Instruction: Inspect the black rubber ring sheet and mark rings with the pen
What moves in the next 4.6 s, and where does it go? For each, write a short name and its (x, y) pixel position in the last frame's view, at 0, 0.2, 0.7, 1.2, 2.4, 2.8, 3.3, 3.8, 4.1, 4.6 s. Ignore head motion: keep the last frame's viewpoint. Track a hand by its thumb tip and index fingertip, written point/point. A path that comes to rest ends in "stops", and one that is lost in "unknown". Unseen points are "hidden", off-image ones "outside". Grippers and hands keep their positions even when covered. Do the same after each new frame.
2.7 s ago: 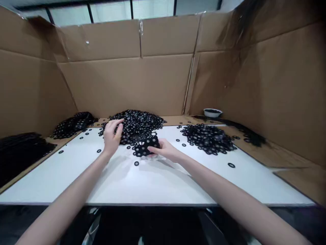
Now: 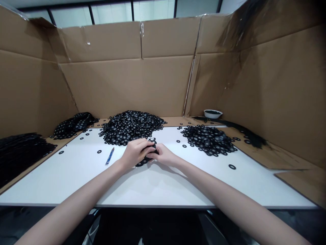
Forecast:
black rubber ring sheet: (147, 155) (146, 156) (145, 153) (147, 147) (151, 141) (150, 142) (151, 146) (151, 147) stops
left hand: (152, 148)/(154, 146) (151, 144)/(152, 148) (147, 139)/(149, 144) (110, 127)/(112, 127) (146, 139)/(144, 132) (146, 139)/(138, 145) (151, 145)/(149, 148) (152, 149)/(149, 152) (151, 148)/(149, 155) (152, 148)/(149, 157)
right hand: (147, 155)/(146, 158) (145, 156)/(152, 159) (145, 154)/(154, 156) (150, 146)/(148, 149) (160, 130)/(154, 134) (160, 132)/(160, 129) (152, 143)/(149, 139) (152, 144)/(146, 140) (153, 142)/(147, 145) (155, 143)/(148, 146)

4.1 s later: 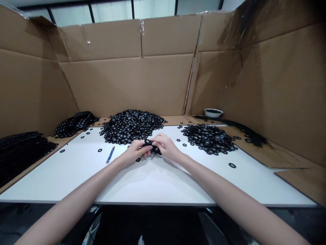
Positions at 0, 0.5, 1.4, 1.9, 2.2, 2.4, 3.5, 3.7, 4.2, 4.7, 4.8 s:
left hand: (152, 147)/(150, 154) (153, 147)/(149, 156) (150, 147)/(151, 152) (151, 148)/(151, 152) (152, 149)/(151, 153) (154, 153)/(154, 156) (156, 154)/(157, 162) (156, 153)/(156, 161) (156, 154)/(156, 161) (151, 145)/(152, 154) (149, 143)/(150, 151)
right hand: (153, 141)/(148, 144) (156, 142)/(149, 145) (193, 122)/(191, 122) (193, 129)/(191, 127) (159, 135)/(155, 132) (150, 143)/(146, 138) (156, 143)/(150, 147) (156, 140)/(152, 144) (165, 129)/(164, 132) (168, 128)/(165, 130) (159, 134)/(157, 134)

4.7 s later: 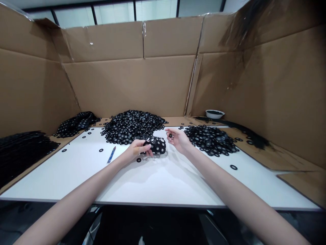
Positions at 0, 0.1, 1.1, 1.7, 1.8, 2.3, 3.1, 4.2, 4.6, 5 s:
right hand: (169, 129)/(166, 131) (160, 135)/(158, 135) (155, 141)/(158, 151) (160, 133)/(164, 142) (161, 131)/(161, 140) (180, 121)/(174, 127) (175, 129)/(175, 128) (156, 140)/(156, 147) (156, 140)/(166, 146) (159, 133)/(162, 142)

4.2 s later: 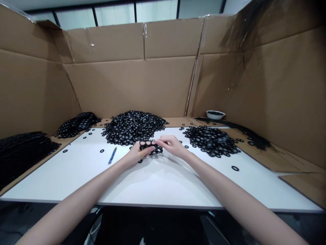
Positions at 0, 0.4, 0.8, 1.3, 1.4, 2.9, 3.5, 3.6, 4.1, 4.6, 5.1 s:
left hand: (155, 147)/(148, 154) (156, 148)/(148, 155) (156, 149)/(150, 156) (156, 147)/(148, 155) (156, 146)/(148, 155) (158, 152)/(153, 158) (151, 144)/(148, 152) stops
right hand: (157, 141)/(157, 148) (157, 141)/(167, 147) (160, 134)/(163, 143) (163, 130)/(160, 139) (163, 130)/(160, 139) (155, 144)/(156, 145) (160, 138)/(162, 141) (160, 139)/(162, 141) (158, 143)/(154, 141) (154, 148)/(155, 146) (153, 147)/(155, 150)

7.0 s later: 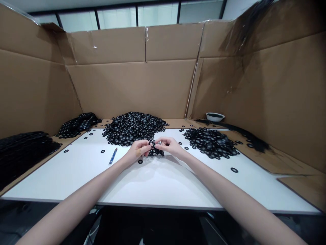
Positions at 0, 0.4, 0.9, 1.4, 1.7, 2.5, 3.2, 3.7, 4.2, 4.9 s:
small bunch of black rubber rings: hidden hidden hidden hidden hidden hidden (173, 141) (164, 144) stops
left hand: (151, 147)/(147, 153) (154, 150)/(151, 155) (153, 151)/(151, 154) (154, 150)/(151, 153) (154, 149)/(150, 152) (153, 148)/(148, 151) (149, 145)/(147, 146) (149, 144)/(148, 147) (154, 150)/(149, 154) (154, 151)/(150, 155)
right hand: (156, 146)/(156, 146) (155, 145)/(158, 147) (153, 150)/(156, 148) (154, 146)/(160, 153) (159, 138)/(167, 145) (158, 137)/(158, 143) (172, 133)/(173, 137) (155, 146)/(156, 148) (156, 144)/(159, 148) (156, 146)/(158, 151)

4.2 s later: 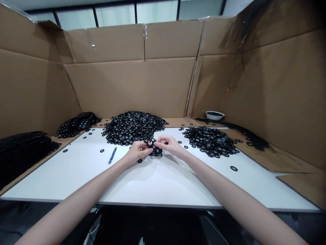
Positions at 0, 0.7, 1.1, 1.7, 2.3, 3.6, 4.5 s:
small bunch of black rubber rings: (164, 142) (165, 144) (165, 144) (164, 146) hidden (174, 141) (164, 143)
left hand: (153, 149)/(148, 153) (153, 150)/(150, 154) (154, 150)/(148, 157) (154, 150)/(148, 155) (154, 147)/(150, 150) (151, 145)/(149, 147) (153, 149)/(148, 153)
right hand: (156, 143)/(158, 147) (155, 145)/(158, 150) (155, 147)/(157, 150) (154, 151)/(158, 151) (158, 139)/(164, 145) (168, 131)/(173, 139) (155, 144)/(157, 147)

